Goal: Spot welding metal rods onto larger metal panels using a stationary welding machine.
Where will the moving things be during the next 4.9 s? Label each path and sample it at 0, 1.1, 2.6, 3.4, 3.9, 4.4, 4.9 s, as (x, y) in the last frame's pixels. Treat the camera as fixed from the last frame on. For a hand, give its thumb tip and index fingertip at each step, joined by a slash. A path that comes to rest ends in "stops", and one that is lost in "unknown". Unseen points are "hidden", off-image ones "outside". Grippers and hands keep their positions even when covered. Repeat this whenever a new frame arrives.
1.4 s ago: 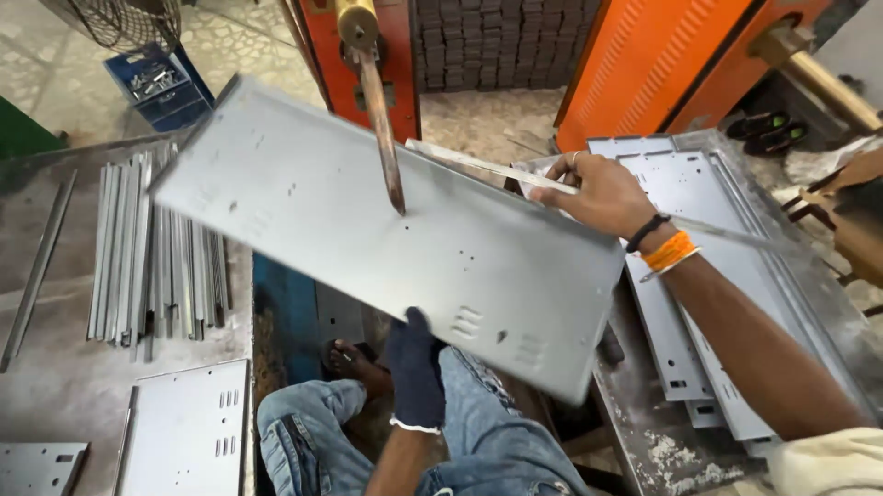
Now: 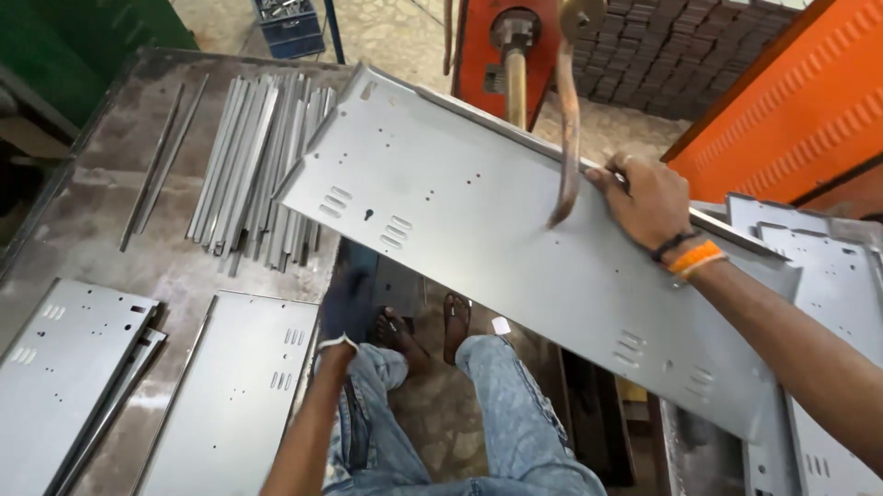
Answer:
shiny narrow metal strip: (593, 167) (596, 165) (528, 161) (540, 175) stops
thin grey metal rod: hidden hidden (339, 253) (538, 187) (533, 178) stops
left hand: (370, 285)/(365, 270) (306, 251)/(293, 259) (145, 319)/(147, 299) (389, 172)/(377, 155) (354, 171)/(352, 163) (351, 173)/(351, 161) (355, 173)/(365, 149)
right hand: (592, 172)/(608, 172) (601, 175)/(613, 171) (558, 164)/(555, 156) (561, 182)/(559, 168) (562, 173)/(568, 167) (562, 173)/(570, 170) (552, 179)/(580, 179)

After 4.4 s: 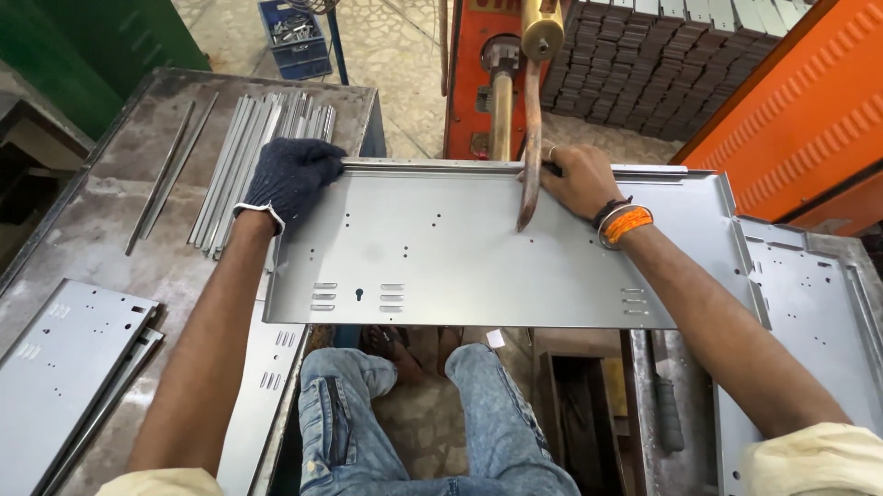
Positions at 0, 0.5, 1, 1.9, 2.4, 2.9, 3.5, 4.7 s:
large grey vented metal panel: (508, 248) (512, 251) (521, 251) (516, 251) (516, 249) (517, 252) (512, 253) (569, 310)
shiny narrow metal strip: (510, 164) (513, 166) (517, 168) (517, 168) (519, 167) (520, 169) (518, 171) (574, 216)
thin grey metal rod: (510, 172) (513, 174) (517, 177) (516, 177) (518, 175) (519, 177) (517, 178) (572, 225)
left hand: (338, 167)/(339, 157) (340, 166)/(350, 145) (351, 176)/(356, 170) (356, 165)/(361, 160) (354, 161)/(360, 151) (353, 162)/(361, 143) (345, 172)/(354, 162) (398, 212)/(406, 200)
right hand: (537, 171)/(545, 168) (527, 176)/(555, 176) (533, 175)/(555, 178) (540, 173)/(549, 178) (545, 171)/(545, 168) (544, 171)/(544, 167) (544, 177)/(560, 178) (581, 228)/(621, 238)

